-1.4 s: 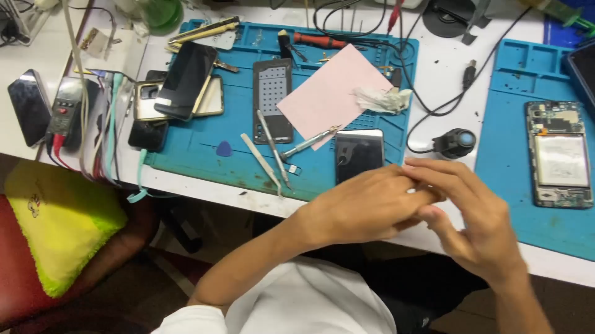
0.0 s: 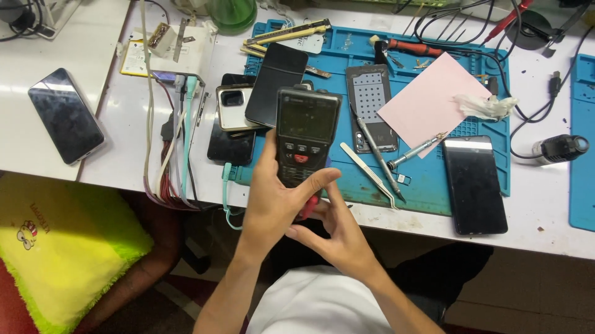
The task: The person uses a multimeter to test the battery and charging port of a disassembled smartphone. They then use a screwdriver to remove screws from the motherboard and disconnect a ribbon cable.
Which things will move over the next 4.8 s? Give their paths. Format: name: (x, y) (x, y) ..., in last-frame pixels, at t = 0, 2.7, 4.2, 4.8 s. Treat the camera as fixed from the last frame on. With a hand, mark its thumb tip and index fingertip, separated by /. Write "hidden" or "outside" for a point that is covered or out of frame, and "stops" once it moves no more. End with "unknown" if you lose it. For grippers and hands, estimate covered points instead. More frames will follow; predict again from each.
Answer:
dark grey digital multimeter: (304, 139) outside outside outside
left hand: (336, 170)/(307, 128) outside outside outside

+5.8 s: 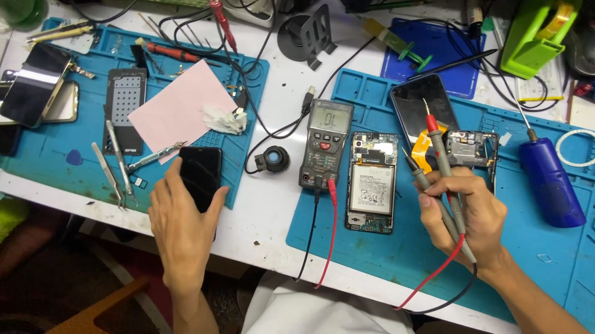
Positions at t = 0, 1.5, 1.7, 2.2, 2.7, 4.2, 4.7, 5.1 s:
red and grey test probe: (440, 153) (433, 193) (477, 184) (448, 237) (440, 244) (429, 215) (438, 224) (451, 216)
black and grey test probe: (441, 210) (422, 223) (326, 180) (331, 192) (337, 202) (325, 178) (334, 189) (334, 188)
black smartphone: (199, 186) (185, 131) stops
left hand: (225, 189)/(176, 161) (395, 193)/(392, 184) (355, 154)/(358, 148) (370, 197)/(371, 187) (374, 201)/(375, 191) (365, 172)/(356, 166) (378, 186)/(370, 176) (378, 190)/(371, 182)
right hand: (424, 195)/(436, 188) (403, 228)/(438, 218) (477, 215)/(473, 203) (426, 224)/(429, 204) (416, 226)/(419, 209) (413, 201)/(394, 201) (420, 210)/(406, 196) (435, 205)/(427, 178)

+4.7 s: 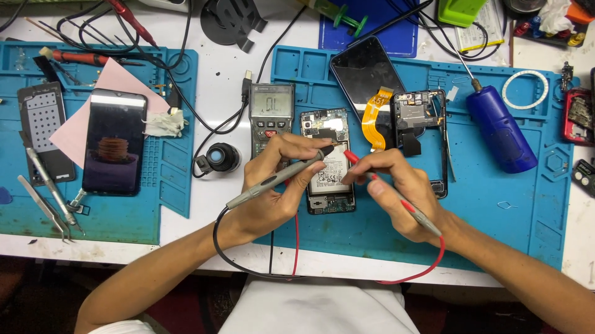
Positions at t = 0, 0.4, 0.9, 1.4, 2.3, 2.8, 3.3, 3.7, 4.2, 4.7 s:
red and grey test probe: (392, 193) (403, 183) (406, 205) (403, 220) (396, 218) (408, 220) (407, 220) (408, 222) (397, 222) (419, 203)
black and grey test probe: (277, 178) (277, 177) (293, 229) (294, 228) (293, 227) (293, 227) (293, 227) (293, 227) (294, 227) (285, 207)
left hand: (323, 166)/(312, 157) (324, 170)/(315, 162) (313, 223)/(316, 227) (315, 221)/(316, 226) (315, 221)/(312, 225) (314, 221)/(312, 225) (314, 221)/(311, 225) (315, 220)/(310, 225) (314, 221)/(311, 225) (314, 204)/(320, 201)
right hand: (372, 182)/(359, 169) (384, 175)/(376, 147) (368, 197)/(360, 188) (359, 209)/(356, 207) (356, 207)/(354, 205) (364, 206)/(363, 207) (364, 206)/(363, 206) (361, 206)/(360, 207) (355, 207)/(354, 207) (373, 186)/(370, 180)

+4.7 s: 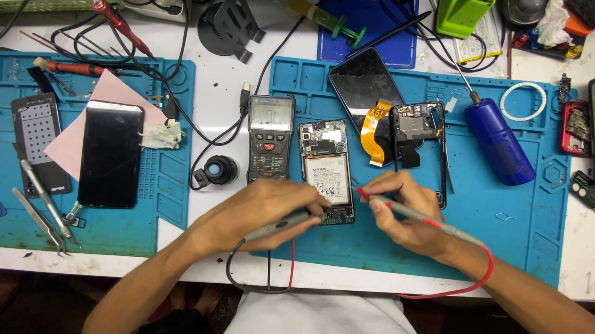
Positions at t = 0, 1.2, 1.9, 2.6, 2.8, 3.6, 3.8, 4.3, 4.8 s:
red and grey test probe: (418, 217) (387, 172) (385, 174) (373, 177) (397, 177) (469, 222) (538, 214) (518, 204) (524, 207)
black and grey test probe: (284, 224) (280, 164) (278, 170) (280, 169) (281, 170) (448, 209) (531, 205) (515, 196) (525, 200)
left hand: (313, 220)/(319, 217) (297, 161)/(308, 143) (297, 162)/(310, 139) (296, 162)/(311, 139) (297, 161)/(311, 139) (329, 165)/(325, 135) (314, 150)/(313, 120) (321, 190)/(333, 113) (320, 192)/(332, 113)
right hand: (372, 199)/(369, 192) (348, 161)/(349, 159) (346, 161)/(347, 159) (335, 165)/(335, 162) (357, 159)/(355, 154) (428, 233)/(447, 218) (507, 219)/(514, 208) (500, 206)/(529, 184) (396, 211)/(405, 204)

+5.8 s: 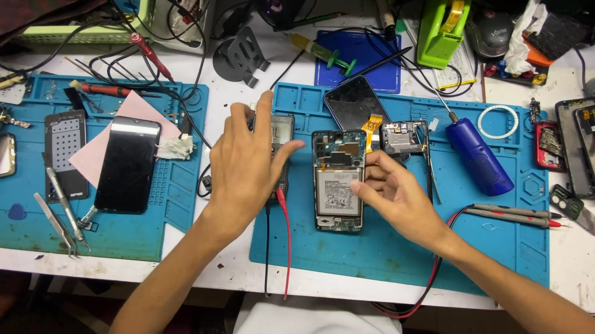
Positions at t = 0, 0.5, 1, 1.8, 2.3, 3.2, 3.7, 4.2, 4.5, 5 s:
dark grey digital multimeter: (272, 156) (253, 140) (249, 143) stops
opened smartphone with exposed battery: (338, 181) (341, 174) (325, 177) (320, 191) (320, 196) (320, 195) (317, 192) (317, 197) stops
green-handled precision tool: (317, 19) (317, 19) (317, 19) (360, 114) (396, 192) (375, 200) (378, 198) (383, 189) stops
left hand: (305, 145)/(273, 95) (265, 148)/(257, 100) (337, 170)/(322, 132) (318, 178)/(301, 147) (321, 179)/(303, 149) (321, 179)/(310, 148) (323, 175)/(326, 162) (323, 179)/(329, 161) (322, 180)/(323, 157) (323, 178)/(330, 159)
right hand: (350, 187)/(350, 168) (349, 176)/(347, 158) (339, 176)/(337, 166) (368, 14)/outside (365, 184)/(370, 174) (345, 196)/(349, 193) (346, 195)/(353, 196) (351, 198)/(353, 194) (352, 198)/(354, 195) (354, 200)/(349, 194)

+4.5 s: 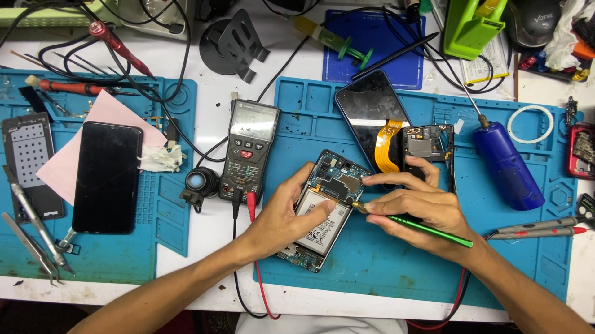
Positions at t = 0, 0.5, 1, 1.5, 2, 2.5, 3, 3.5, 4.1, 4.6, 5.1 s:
opened smartphone with exposed battery: (324, 211) (325, 210) (326, 208) (326, 209) (326, 210) (325, 210) (327, 210) (327, 214) (326, 217) (338, 228) (368, 252)
green-handled precision tool: (416, 226) (416, 227) (423, 235) (418, 235) (416, 231) (410, 240) (406, 240) (405, 242) (412, 237) (458, 231) (460, 240)
left hand: (335, 202)/(335, 169) (338, 201)/(343, 174) (338, 200)/(343, 174) (337, 201)/(339, 169) (336, 200)/(343, 171) (336, 200)/(338, 167) (337, 200)/(342, 175) (340, 205)/(348, 184) (341, 208)/(347, 194) (344, 227)/(346, 174) (345, 264)/(368, 213)
right hand: (370, 222)/(372, 218) (372, 224)/(367, 218) (373, 218)/(376, 219) (368, 220)/(373, 217) (366, 224)/(368, 216) (363, 225)/(366, 221) (361, 224)/(363, 219) (357, 222)/(359, 221) (364, 215)/(370, 213) (423, 200)/(411, 196) (402, 235)/(376, 228)

